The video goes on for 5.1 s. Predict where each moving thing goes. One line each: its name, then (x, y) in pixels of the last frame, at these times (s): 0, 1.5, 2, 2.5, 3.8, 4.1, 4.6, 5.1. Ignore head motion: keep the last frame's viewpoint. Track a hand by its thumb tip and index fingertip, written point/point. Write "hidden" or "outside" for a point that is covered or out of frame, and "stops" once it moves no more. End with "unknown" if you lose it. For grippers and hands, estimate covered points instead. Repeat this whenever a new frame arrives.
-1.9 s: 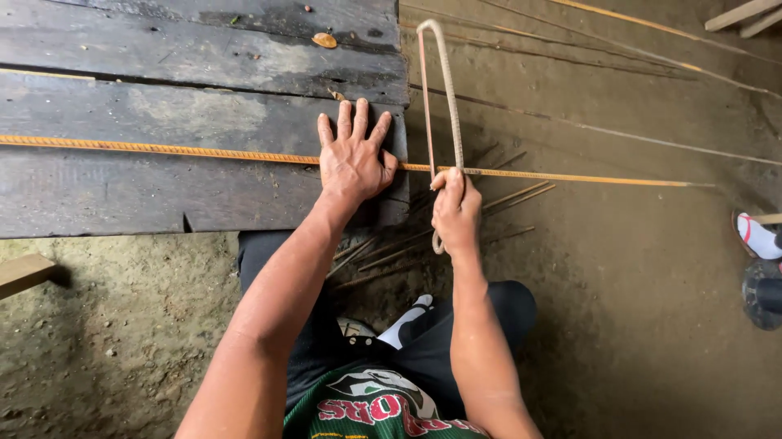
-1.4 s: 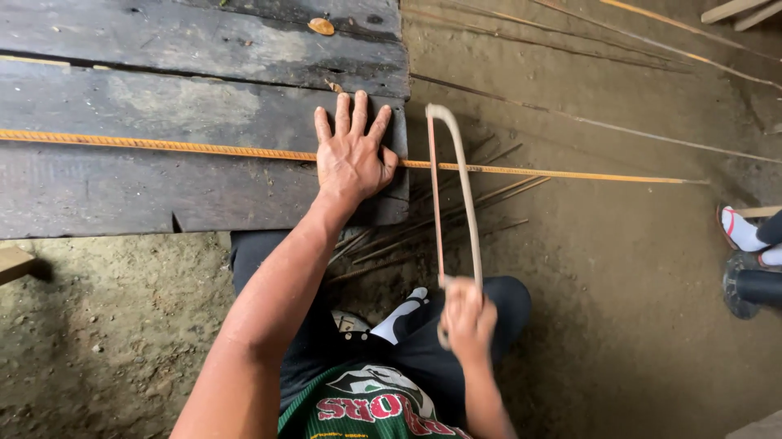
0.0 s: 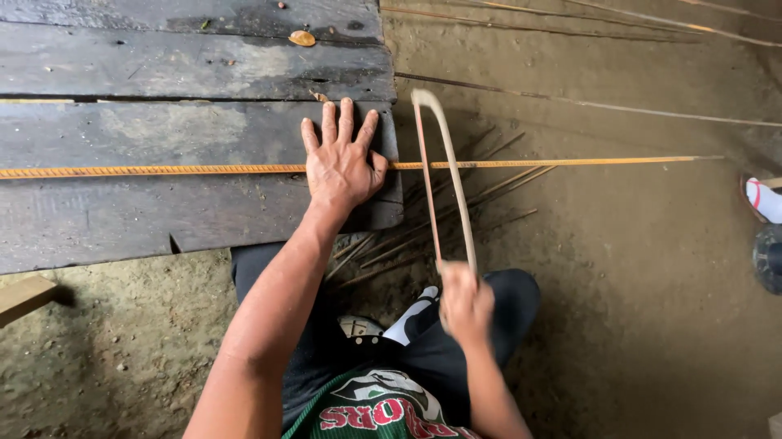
hacksaw with bent rebar frame: (461, 198) (447, 158) (462, 229) (457, 183) (459, 158) (466, 233) (460, 189) (452, 121)
right hand: (451, 277)/(455, 271) (442, 251)/(427, 256) (464, 313)/(443, 319) (443, 266)/(438, 270) (460, 214)/(437, 226) (470, 310)/(447, 314) (457, 265)/(439, 272) (452, 186)/(429, 195)

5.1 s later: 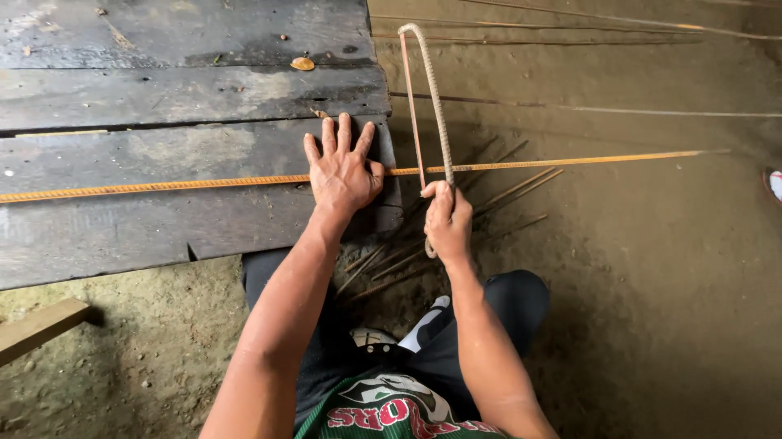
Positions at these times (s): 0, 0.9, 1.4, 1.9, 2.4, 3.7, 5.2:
hacksaw with bent rebar frame: (441, 128) (447, 174) (437, 119) (435, 124) (446, 234) (458, 197) (460, 152)
right hand: (446, 190)/(425, 201) (446, 252)/(430, 259) (437, 181)/(424, 179) (432, 196)/(424, 206) (449, 321)/(441, 328) (455, 262)/(444, 291) (469, 218)/(469, 239)

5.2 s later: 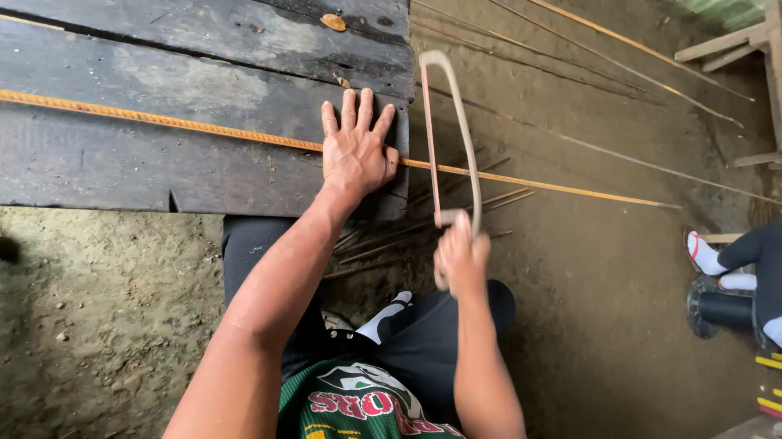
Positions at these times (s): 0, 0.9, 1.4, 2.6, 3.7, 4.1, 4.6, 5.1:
hacksaw with bent rebar frame: (472, 161) (466, 126) (473, 189) (468, 211) (472, 117) (465, 228) (465, 144) (467, 139)
right hand: (466, 227)/(462, 248) (455, 170)/(441, 213) (475, 262)/(460, 289) (469, 287)/(453, 325) (453, 182)/(439, 221) (456, 300)/(445, 335) (443, 215)/(436, 245) (448, 202)/(424, 226)

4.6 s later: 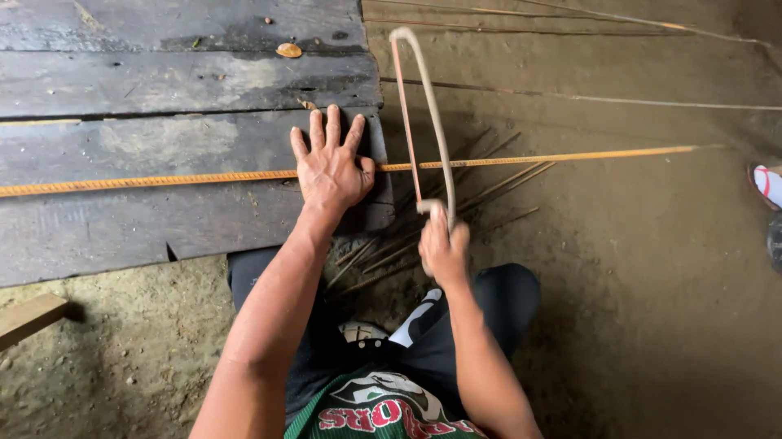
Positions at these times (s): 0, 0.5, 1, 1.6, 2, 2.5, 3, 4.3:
hacksaw with bent rebar frame: (440, 137) (442, 131) (451, 237) (454, 240) (428, 131) (444, 181) (461, 238) (443, 167)
right hand: (433, 212)/(431, 245) (436, 198)/(417, 227) (443, 314)/(443, 321) (451, 318)/(454, 349) (423, 221)/(408, 231) (436, 261)/(430, 252) (461, 312)/(448, 319) (440, 223)/(432, 265)

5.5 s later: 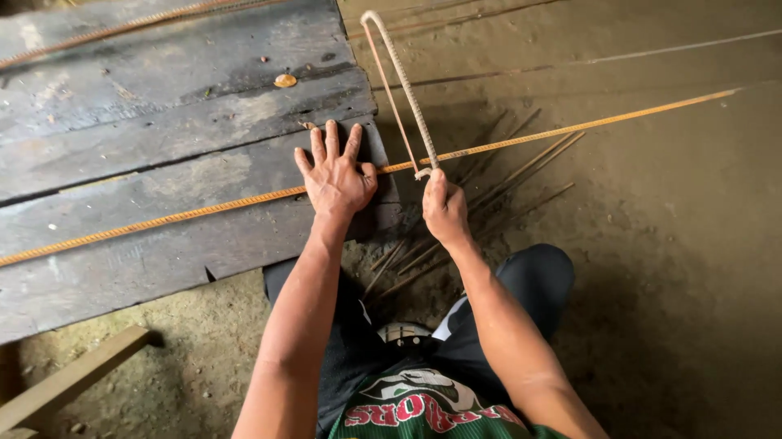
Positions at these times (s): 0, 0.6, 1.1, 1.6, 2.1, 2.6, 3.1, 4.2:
hacksaw with bent rebar frame: (415, 110) (442, 160) (472, 226) (435, 141) (436, 109) (463, 209) (450, 188) (430, 110)
right hand: (435, 176)/(417, 196) (460, 244)/(454, 260) (475, 301)/(478, 319) (463, 219)/(441, 242) (462, 198)/(437, 205) (490, 286)/(480, 319) (478, 261)/(468, 301) (452, 190)/(445, 223)

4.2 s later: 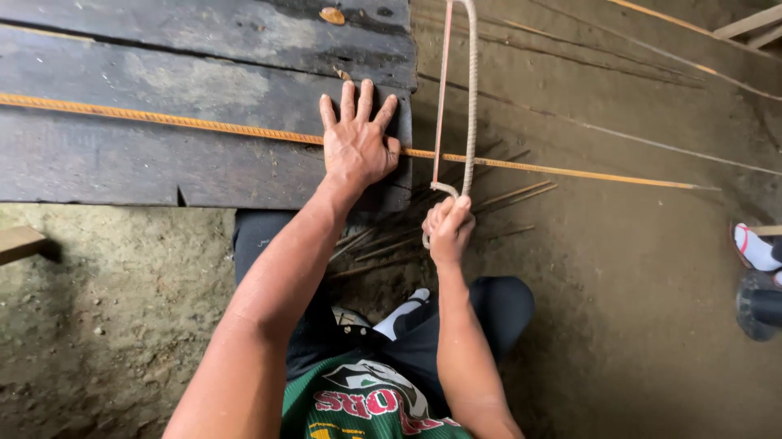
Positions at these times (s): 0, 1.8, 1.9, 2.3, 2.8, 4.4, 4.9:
hacksaw with bent rebar frame: (473, 112) (456, 209) (464, 154) (457, 234) (467, 123) (474, 149) (468, 231)
right hand: (465, 198)/(443, 228) (441, 295)/(438, 295) (458, 239)/(431, 248) (449, 312)/(431, 306) (465, 205)/(446, 232) (474, 229)/(450, 260) (467, 312)/(448, 338)

